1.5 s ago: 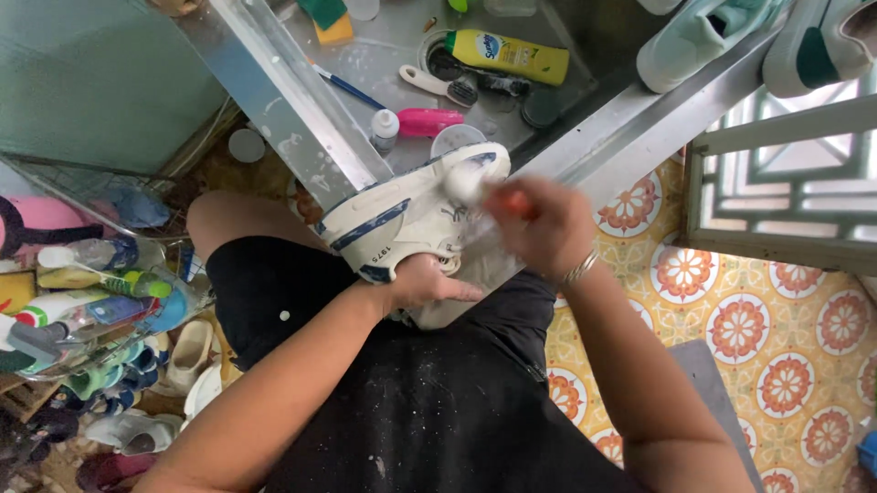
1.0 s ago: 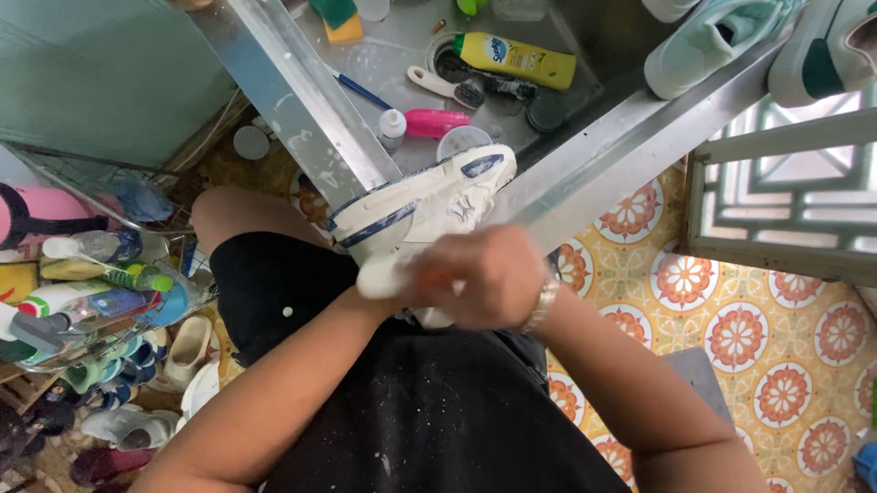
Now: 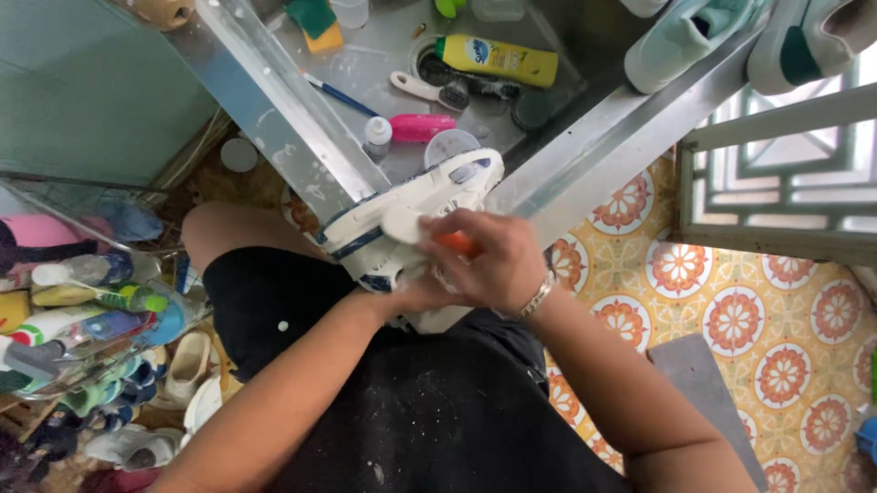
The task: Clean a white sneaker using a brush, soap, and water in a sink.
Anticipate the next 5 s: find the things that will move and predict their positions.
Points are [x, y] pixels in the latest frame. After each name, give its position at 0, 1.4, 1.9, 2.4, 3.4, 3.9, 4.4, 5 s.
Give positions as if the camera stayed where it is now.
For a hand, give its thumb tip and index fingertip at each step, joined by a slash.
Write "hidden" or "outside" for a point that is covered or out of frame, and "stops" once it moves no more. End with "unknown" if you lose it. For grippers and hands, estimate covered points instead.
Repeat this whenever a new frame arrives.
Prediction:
white sneaker with navy trim: [408, 216] [435, 188] [434, 178] [432, 192] [416, 185] [408, 180] [413, 187] [412, 191]
orange-handled brush with white head: [430, 234] [512, 192] [444, 254] [526, 148] [506, 123] [499, 113] [485, 150] [495, 132]
left hand: [477, 301]/[476, 250] [338, 198]/[427, 164] [317, 187]/[428, 168] [345, 199]/[429, 174] [325, 161]/[417, 151] [322, 158]/[394, 149] [331, 159]/[410, 150] [336, 154]/[418, 155]
right hand: [447, 240]/[451, 226] [491, 209]/[504, 205] [452, 266]/[459, 253] [511, 153]/[530, 152] [456, 161]/[453, 145] [499, 122]/[505, 109] [480, 166]/[494, 152] [492, 150]/[500, 126]

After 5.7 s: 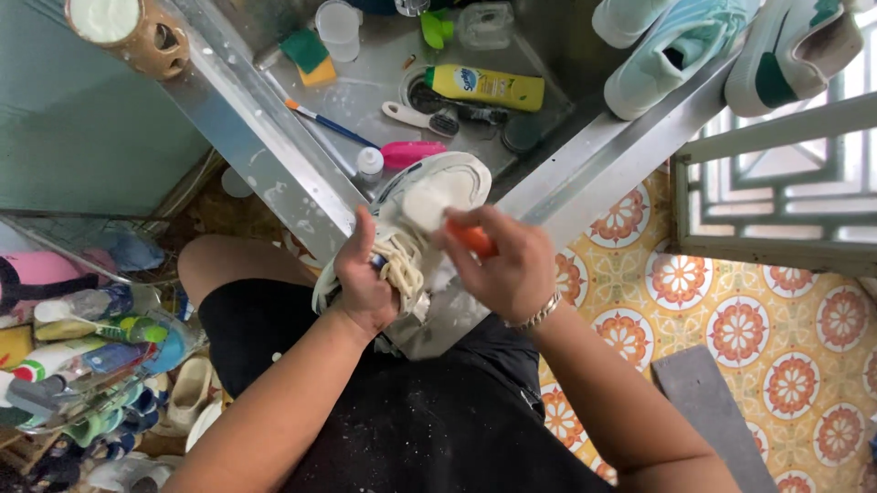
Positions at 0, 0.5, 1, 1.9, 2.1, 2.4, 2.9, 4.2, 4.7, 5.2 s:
white sneaker with navy trim: [408, 230] [416, 228] [410, 224] [421, 263] [418, 262] [437, 236] [421, 210] [416, 221] [415, 225] [407, 225]
orange-handled brush with white head: [449, 225] [506, 181] [451, 244] [495, 255] [536, 211] [539, 207] [431, 259] [451, 226] [447, 235] [465, 218]
left hand: [355, 209]/[415, 200] [346, 198]/[416, 191] [338, 195]/[417, 188] [486, 319]/[475, 258] [481, 320]/[473, 259] [367, 228]/[437, 215] [299, 184]/[410, 164] [287, 183]/[392, 153] [296, 177]/[402, 152] [281, 185]/[351, 144]
right hand: [440, 236]/[456, 224] [496, 184]/[514, 177] [445, 253]/[460, 245] [487, 262]/[502, 252] [528, 217]/[537, 219] [528, 210]/[548, 208] [436, 274]/[448, 262] [463, 243]/[454, 231] [481, 222]/[474, 206] [462, 242]/[457, 224]

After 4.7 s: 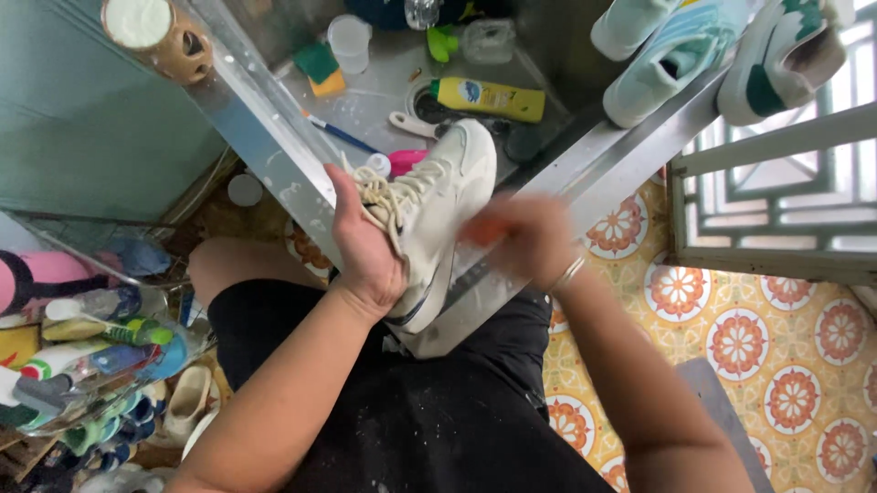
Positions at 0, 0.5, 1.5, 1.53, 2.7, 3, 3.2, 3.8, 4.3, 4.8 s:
white sneaker with navy trim: [434, 216] [426, 217] [436, 176] [442, 169] [494, 75] [502, 70] [502, 67] [506, 70] stops
orange-handled brush with white head: [463, 229] [481, 212] hidden hidden hidden hidden hidden hidden hidden hidden
left hand: [324, 166]/[423, 147] [309, 174]/[374, 138] [366, 149]/[413, 139] [372, 141]/[419, 132] outside [409, 27]/[411, 24] [443, 70]/[446, 78] [441, 45]/[436, 67] [437, 60]/[427, 68] [402, 39]/[415, 62]
right hand: [496, 217]/[491, 200] [477, 235]/[474, 218] [461, 123]/[435, 135] [473, 115]/[438, 124] [500, 34]/[544, 40] [502, 28]/[559, 39] [501, 23]/[557, 35] [507, 23]/[560, 38] stops

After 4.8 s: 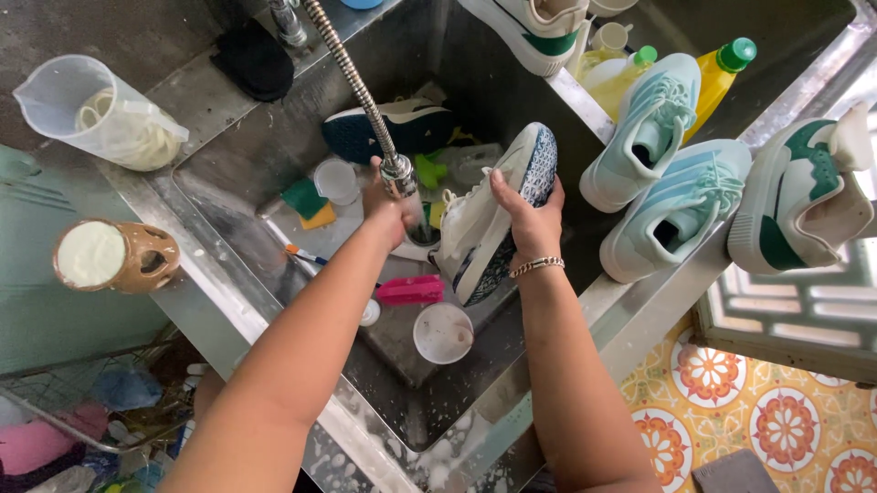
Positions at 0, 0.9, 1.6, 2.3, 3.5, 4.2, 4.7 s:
white sneaker with navy trim: [493, 214] [488, 212] [492, 215] [474, 229] [502, 192] [487, 207] [478, 231]
flexible chrome faucet hose with spray head: [396, 170] [396, 170] [400, 168] [442, 139] [453, 140] [447, 140] [440, 143]
left hand: [381, 160]/[397, 185] [387, 172]/[391, 173] [356, 151]/[410, 165] [454, 164]/[450, 144] [467, 167]/[460, 144] [459, 167]/[454, 142] [458, 170]/[452, 145]
right hand: [494, 178]/[546, 170] [494, 177]/[544, 172] [484, 191]/[546, 172] [442, 256]/[507, 188] [495, 168]/[561, 167] [510, 171]/[506, 159] [503, 195]/[492, 189]

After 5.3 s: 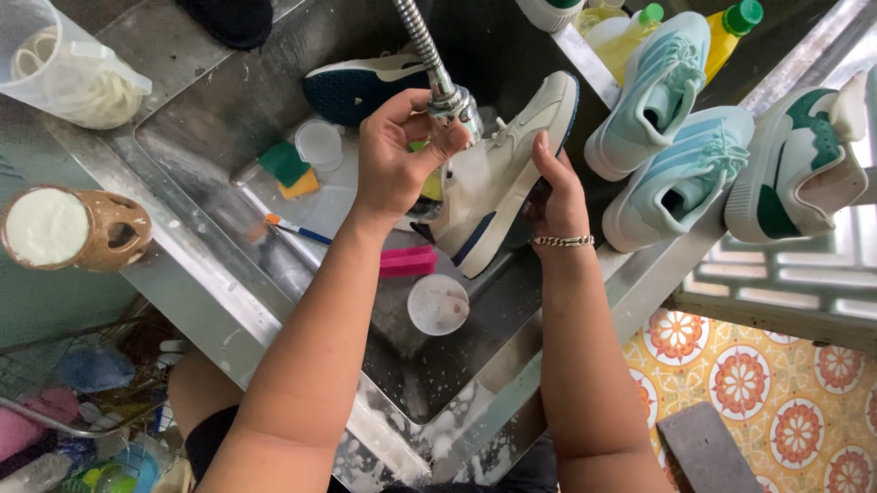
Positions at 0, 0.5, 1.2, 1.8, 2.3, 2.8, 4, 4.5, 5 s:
white sneaker with navy trim: [500, 175] [504, 175] [467, 227] [462, 241] [466, 248] [472, 227] [480, 185] [489, 167] [494, 157]
right hand: [544, 134]/[524, 130] [552, 133]/[527, 133] [520, 175]/[469, 173] [474, 210]/[450, 208] [471, 212]/[453, 208] [477, 193]/[460, 188] [496, 157]/[478, 144] [503, 139]/[489, 137] [510, 129]/[498, 125]

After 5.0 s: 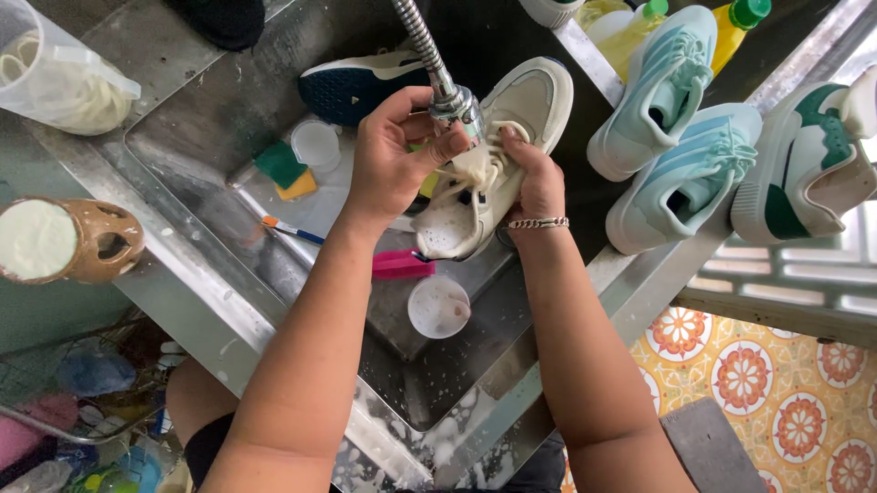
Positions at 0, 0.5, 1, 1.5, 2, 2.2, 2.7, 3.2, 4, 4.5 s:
white sneaker with navy trim: [493, 159] [497, 152] [506, 142] [517, 131] [530, 123] [536, 119] [543, 126] [508, 174] [495, 160] [496, 160]
left hand: [467, 141]/[458, 108] [467, 142]/[455, 110] [469, 142]/[457, 111] [468, 146]/[455, 115] [466, 145]/[454, 117] [462, 143]/[450, 117] [456, 140]/[445, 115] [453, 139]/[445, 113] stops
right hand: [509, 130]/[496, 126] [517, 122]/[504, 117] [531, 112]/[515, 107] [542, 105]/[527, 100] [551, 105]/[553, 97] [549, 111]/[562, 100] [534, 132]/[571, 119] [524, 157]/[543, 127] [526, 118]/[510, 120] [532, 119]/[509, 119]

